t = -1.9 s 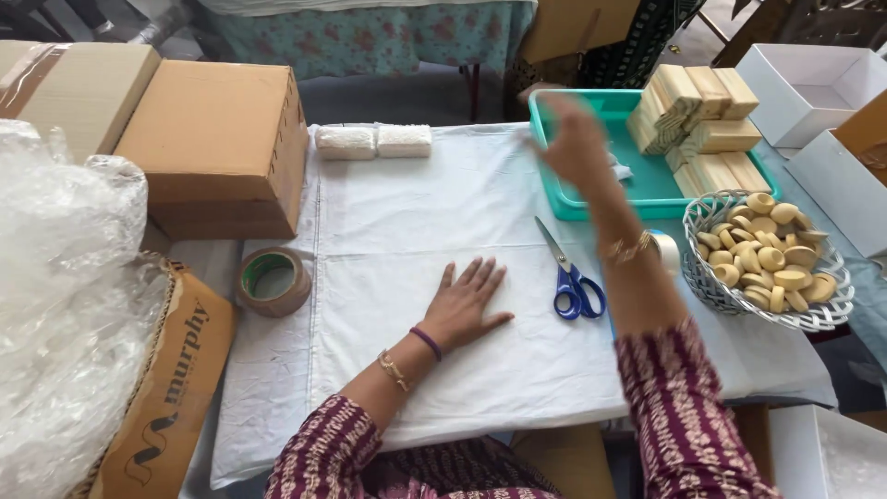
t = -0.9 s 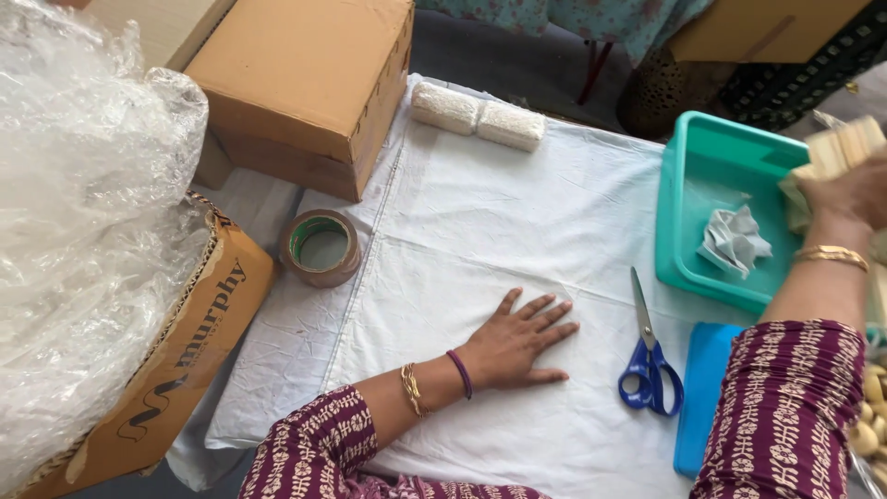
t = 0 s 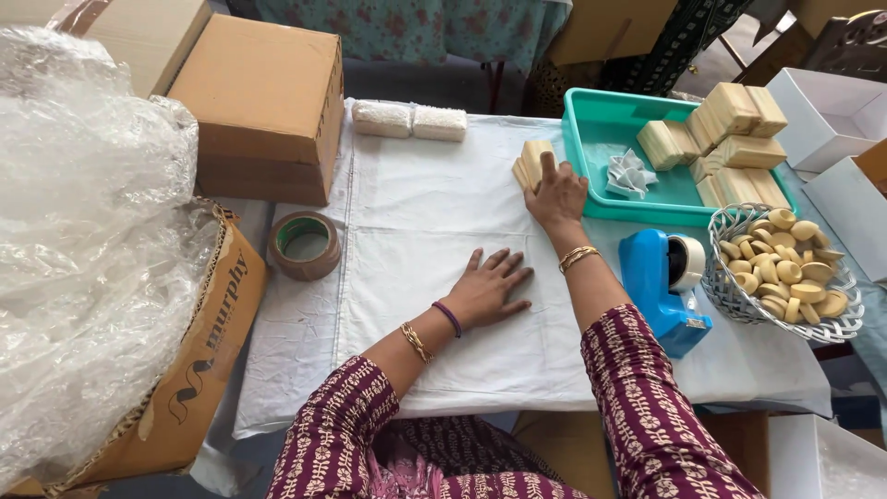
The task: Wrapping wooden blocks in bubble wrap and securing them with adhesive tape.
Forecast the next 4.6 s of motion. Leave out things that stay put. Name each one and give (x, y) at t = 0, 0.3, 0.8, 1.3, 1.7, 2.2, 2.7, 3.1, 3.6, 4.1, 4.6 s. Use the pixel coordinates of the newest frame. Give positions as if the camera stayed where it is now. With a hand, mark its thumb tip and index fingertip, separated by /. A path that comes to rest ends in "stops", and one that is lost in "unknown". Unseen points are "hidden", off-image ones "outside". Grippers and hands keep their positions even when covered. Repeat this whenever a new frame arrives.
wooden box with swivel lid and two round hollows: (539, 159) (545, 162) (500, 267) (501, 259) (498, 260) (464, 245) (480, 249) (490, 245) (497, 239) stops
pale wooden block-shaped box: (525, 173) (530, 175) (540, 178) (618, 127) (604, 158) stops
small white wiping cloth: (629, 173) (629, 173) (629, 173) (629, 173) (621, 177) (468, 216) (489, 217) (522, 220) (478, 229) (524, 218) hidden
left hand: (527, 306)/(529, 269) (526, 302)/(524, 259) (501, 283)/(496, 245) (496, 288)/(487, 247) (490, 290)/(481, 255) (483, 268)/(469, 244) (483, 267)/(466, 247) (480, 269)/(476, 222) (476, 257)/(473, 245) (495, 264)/(484, 242) (484, 261)/(477, 244)
right hand: (526, 190)/(546, 162) (542, 185)/(558, 160) (536, 182)/(551, 155) (606, 128)/(639, 111) (635, 173)/(638, 168) (472, 233)/(482, 230) (484, 230)/(491, 229) (523, 225)/(530, 205) (468, 243)/(465, 223) (504, 222)/(501, 217) (485, 236)/(477, 228)

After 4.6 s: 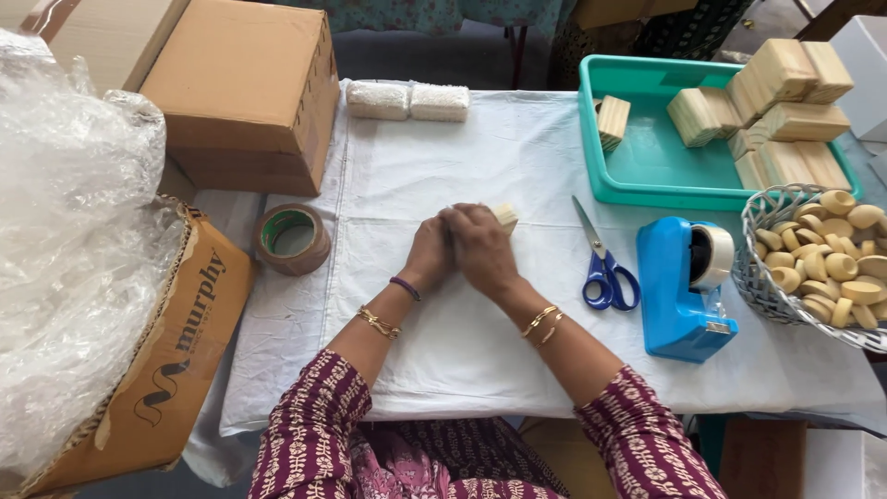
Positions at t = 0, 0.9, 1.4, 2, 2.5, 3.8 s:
small white wiping cloth: hidden hidden (521, 183) (480, 205) (519, 191) (487, 193)
right hand: (470, 217)/(462, 207) (476, 218)/(468, 198) (511, 184)/(513, 167) (477, 209)/(472, 192) (512, 191)/(513, 179) (480, 192)/(479, 180)

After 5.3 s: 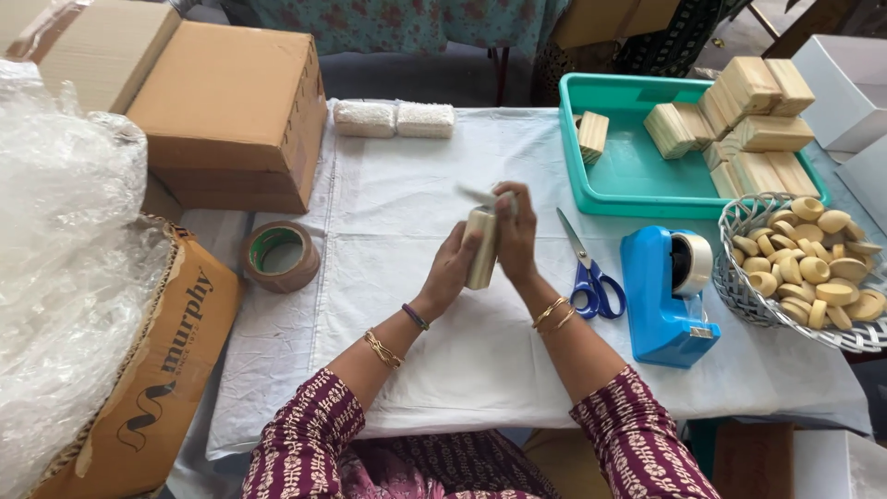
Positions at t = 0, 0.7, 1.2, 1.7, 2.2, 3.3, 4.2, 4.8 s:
wooden box with swivel lid and two round hollows: (480, 249) (466, 214) (466, 214) (466, 214) (466, 214) (456, 234) (446, 232) (456, 225)
small white wiping cloth: (492, 200) (443, 214) (417, 216) (432, 211) (443, 227) (470, 212) (462, 216) (489, 197)
left hand: (465, 226)/(485, 224) (451, 213)/(421, 164) (460, 269)/(434, 223) (464, 275)/(425, 223) (463, 273)/(412, 213) (461, 252)/(442, 242) (456, 258)/(430, 229) (442, 226)/(426, 216)
right hand: (492, 205)/(489, 202) (437, 232)/(452, 215) (415, 232)/(417, 203) (440, 229)/(434, 195) (438, 242)/(439, 216) (463, 210)/(468, 210) (454, 222)/(458, 216) (483, 195)/(491, 192)

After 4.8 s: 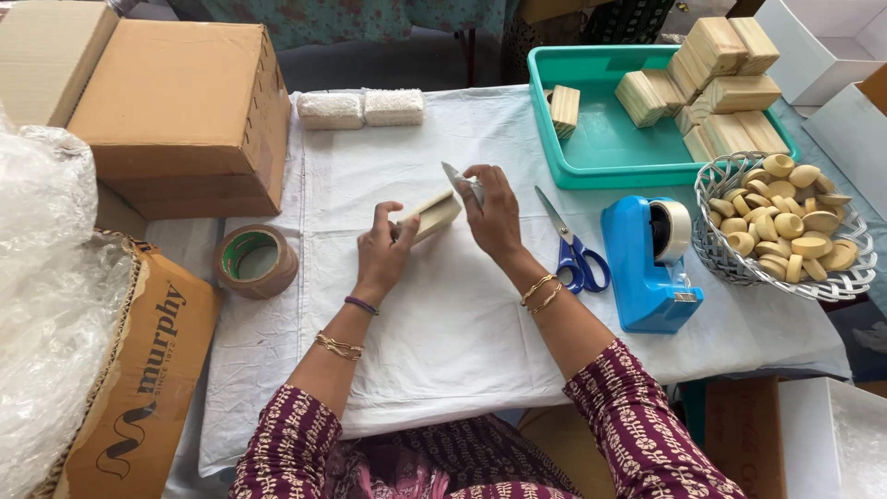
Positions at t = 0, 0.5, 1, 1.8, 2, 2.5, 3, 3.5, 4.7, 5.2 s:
small white wiping cloth: (463, 187) (408, 227) (433, 216) (412, 230) (439, 201) (410, 228) (432, 205) (442, 187) hidden (461, 248)
left hand: (418, 219)/(401, 210) (425, 243)/(406, 234) (432, 242)/(410, 222) (433, 248)/(405, 230) (431, 250)/(406, 222) (431, 244)/(407, 224) (443, 245)/(419, 219) (431, 241)/(415, 225) (421, 237)/(423, 211) (435, 231)/(427, 205)
right hand: (457, 185)/(464, 182) (418, 228)/(421, 222) (432, 209)/(437, 204) (421, 227)/(425, 224) (434, 210)/(439, 207) (420, 225)/(424, 222) (440, 200)/(441, 197) (440, 205)/(434, 200) (419, 227)/(417, 217) (456, 195)/(429, 191)

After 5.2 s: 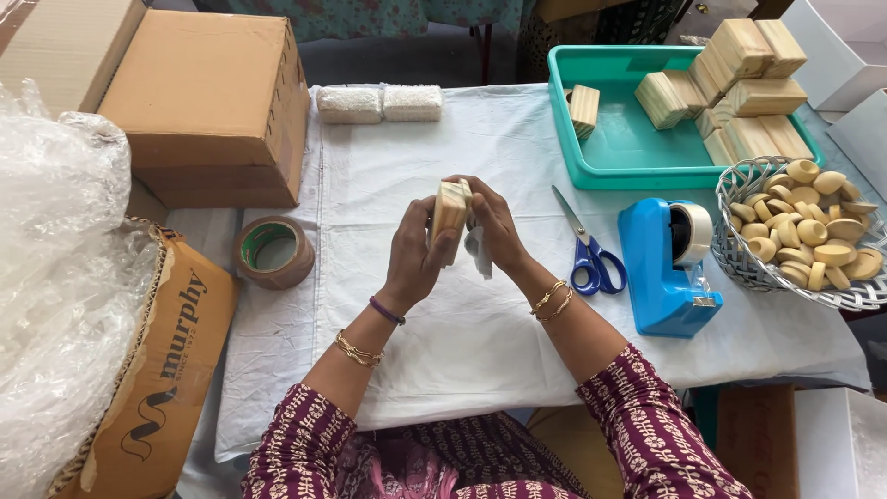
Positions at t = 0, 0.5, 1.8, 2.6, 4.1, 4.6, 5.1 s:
wooden box with swivel lid and two round hollows: (449, 219) (437, 222) (427, 217) (404, 207) (402, 215) (404, 216) (391, 211)
small white wiping cloth: (477, 245) (482, 277) (455, 237) (423, 256) (431, 238) (440, 229) (408, 231)
left hand: (452, 228)/(444, 202) (439, 238)/(439, 206) (438, 225)/(421, 200) (407, 211)/(408, 199) (373, 211)/(403, 190) (372, 213)/(407, 193) (369, 210)/(394, 190)
right hand: (473, 193)/(445, 189) (443, 247)/(448, 246) (445, 210)/(434, 211) (423, 243)/(416, 234) (440, 207)/(445, 200) (437, 210)/(446, 200) (414, 250)/(408, 229)

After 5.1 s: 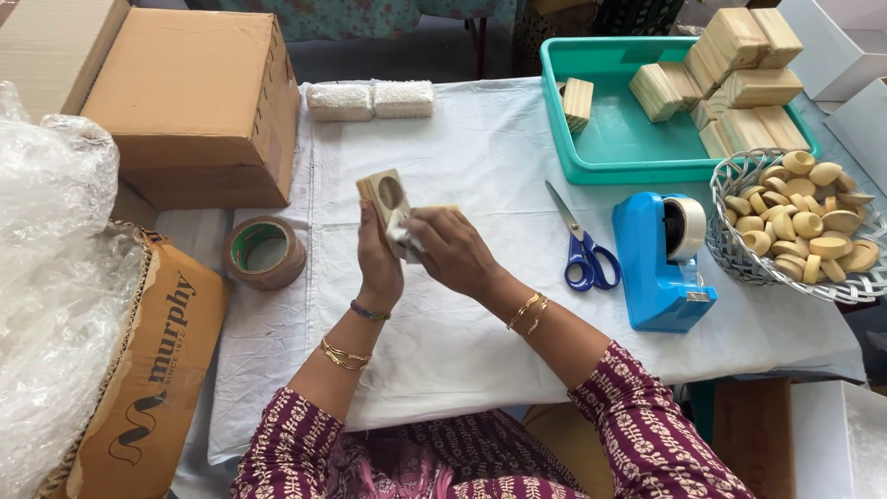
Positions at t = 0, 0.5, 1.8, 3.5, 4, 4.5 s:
wooden box with swivel lid and two round hollows: (387, 211) (388, 207) (388, 210) (435, 226) stops
small white wiping cloth: (403, 231) (445, 210) (494, 179) (625, 130) stops
small round wooden discs: hidden hidden hidden (799, 130) (432, 207) (446, 210)
left hand: (364, 210)/(390, 190) (384, 205)/(399, 185) (354, 200)/(374, 172) (431, 218)/(422, 215) (458, 246)/(415, 195) (462, 248)/(415, 196)
right hand: (410, 250)/(403, 229) (450, 197)/(442, 199) (496, 173)/(497, 166) (795, 145)/(795, 142) (449, 209)/(427, 197) (440, 216)/(423, 194)

